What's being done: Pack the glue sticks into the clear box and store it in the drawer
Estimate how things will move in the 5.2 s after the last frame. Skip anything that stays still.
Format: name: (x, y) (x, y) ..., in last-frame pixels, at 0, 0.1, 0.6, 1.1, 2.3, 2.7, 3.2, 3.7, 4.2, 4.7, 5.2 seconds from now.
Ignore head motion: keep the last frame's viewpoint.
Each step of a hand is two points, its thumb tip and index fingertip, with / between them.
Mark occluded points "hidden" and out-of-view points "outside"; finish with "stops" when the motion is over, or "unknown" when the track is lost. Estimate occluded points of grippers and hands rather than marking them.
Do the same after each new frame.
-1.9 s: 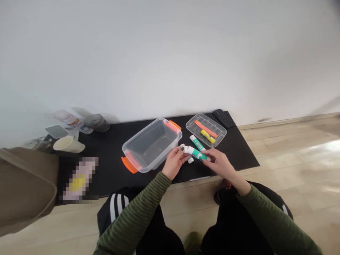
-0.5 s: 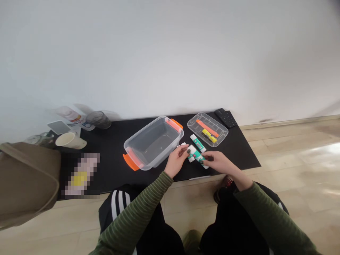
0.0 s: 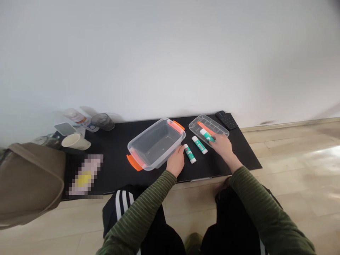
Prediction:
clear plastic box with orange latches: (156, 145) (156, 145) (156, 145) (156, 145) (156, 145) (156, 145) (160, 144) (178, 151) (179, 153) (174, 155) (173, 155)
green and white glue stick: (190, 154) (190, 154) (190, 154) (187, 152) (195, 157) (194, 160) (193, 153) (166, 151) (164, 167) (160, 168) (160, 168)
left hand: (182, 155)/(186, 146) (181, 156)/(186, 147) (181, 157)/(183, 153) (184, 156)/(188, 150) (189, 150)/(190, 146) (189, 155)/(191, 147) (137, 143)/(132, 135) (152, 157)/(152, 145) (152, 159)/(152, 147) (151, 156)/(151, 145) (147, 154)/(146, 146)
right hand: (212, 141)/(212, 138) (210, 142)/(211, 139) (209, 142)/(208, 139) (188, 157)/(191, 153) (199, 162)/(198, 155) (197, 165)/(194, 160) (196, 153)/(194, 155) (170, 157)/(172, 153) (169, 172)/(171, 169) (182, 142)/(179, 141) (199, 143)/(200, 141)

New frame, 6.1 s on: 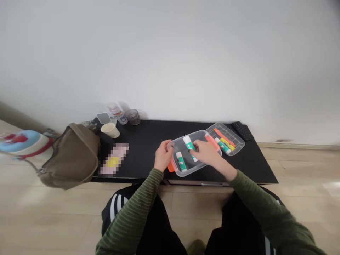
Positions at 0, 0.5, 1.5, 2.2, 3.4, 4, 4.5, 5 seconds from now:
green and white glue stick: (223, 146) (223, 146) (221, 144) (193, 153) (193, 158) stops
green and white glue stick: (190, 147) (189, 152) (187, 160) stops
yellow glue stick: (227, 144) (227, 144) (227, 144) (227, 144) (225, 143) (195, 147) (196, 157) (216, 160)

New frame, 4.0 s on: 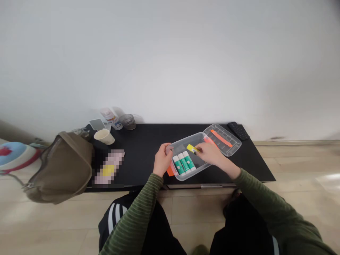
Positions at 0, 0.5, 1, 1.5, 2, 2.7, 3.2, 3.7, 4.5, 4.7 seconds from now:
clear plastic box with orange latches: (192, 156) (193, 156) (194, 155) (196, 156) (202, 156) stops
clear lid with orange handle: (222, 140) (222, 140) (223, 138) (231, 132) (214, 145) (204, 153) stops
yellow glue stick: (193, 149) (194, 159) (214, 162) stops
left hand: (171, 151)/(171, 145) (171, 151)/(172, 145) (173, 150)/(172, 144) (177, 147)/(176, 141) (182, 142)/(181, 141) (184, 148)/(182, 143) (181, 149)/(177, 145) (186, 158)/(183, 151) (183, 158)/(177, 148) (186, 157)/(183, 152)
right hand: (198, 152)/(196, 151) (197, 155)/(195, 155) (227, 153)/(226, 151) (247, 140)/(247, 137) (237, 132)/(234, 135) (218, 135)/(214, 139) (221, 139)/(219, 138) (222, 153)/(221, 145) (221, 151)/(223, 142) (235, 168)/(233, 161)

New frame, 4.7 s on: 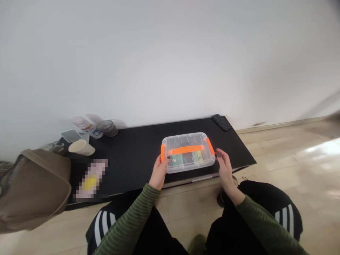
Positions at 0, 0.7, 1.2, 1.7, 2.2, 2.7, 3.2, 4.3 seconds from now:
clear plastic box with orange latches: (188, 154) (183, 159) (182, 160) (190, 195) (191, 208) (184, 196) (185, 191) hidden
clear lid with orange handle: (188, 150) (183, 154) (182, 154) (189, 189) (191, 202) (184, 192) (185, 187) hidden
white drawer with metal handle: (202, 178) (202, 180) (209, 205) (221, 234) (221, 234) (221, 234) (219, 222) (211, 193)
left hand: (169, 157)/(168, 151) (165, 166)/(165, 161) (165, 166)/(164, 163) (164, 205)/(163, 195) (173, 212)/(171, 206) (184, 227)/(187, 224) (195, 234)/(200, 241) (160, 236)/(160, 187)
right hand: (217, 159)/(216, 153) (201, 179)/(204, 181) (205, 209)/(206, 214) (214, 207)/(211, 203) (208, 198)/(207, 193) (200, 189)/(199, 182) (211, 195)/(208, 192) (237, 234)/(225, 195)

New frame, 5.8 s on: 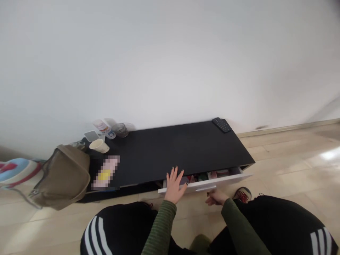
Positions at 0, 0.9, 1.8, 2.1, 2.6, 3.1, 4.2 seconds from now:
clear plastic box with orange latches: hidden (189, 188) (209, 166) (198, 150) (188, 144) (187, 145) (169, 143)
clear lid with orange handle: hidden (189, 183) (209, 161) (198, 143) (188, 139) (187, 141) (203, 130)
white drawer with metal handle: (206, 188) (214, 210) (208, 198) (203, 179) stops
left hand: (183, 183)/(183, 171) (199, 227)/(204, 217) (197, 205)/(203, 207) (172, 169)/(175, 170) (169, 136)/(168, 137) (166, 139)/(167, 138) (145, 145)/(145, 142)
right hand: (204, 193)/(207, 194) (201, 188)/(202, 185) (230, 164)/(227, 158) (216, 148)/(215, 147) (205, 138)/(205, 139) (208, 133)/(206, 132) (214, 136)/(210, 134)

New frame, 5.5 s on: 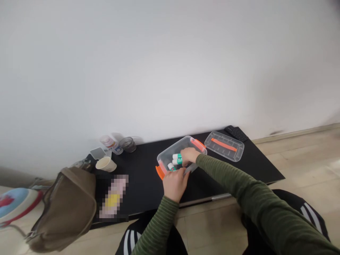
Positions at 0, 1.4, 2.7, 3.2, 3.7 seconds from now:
green and white glue stick: (180, 157) (219, 158) hidden (212, 157) (212, 157)
green and white glue stick: (172, 167) (172, 167) (172, 167) (174, 160) (178, 153)
green and white glue stick: (179, 161) (217, 161) hidden (211, 162) hidden
yellow glue stick: (213, 158) (213, 158) hidden hidden (177, 146)
left hand: (188, 172)/(185, 170) (215, 174)/(210, 170) (210, 178)/(209, 175) (209, 183)/(212, 174) (200, 172)/(203, 169)
right hand: (176, 145)/(179, 141) (218, 167)/(221, 161) unknown

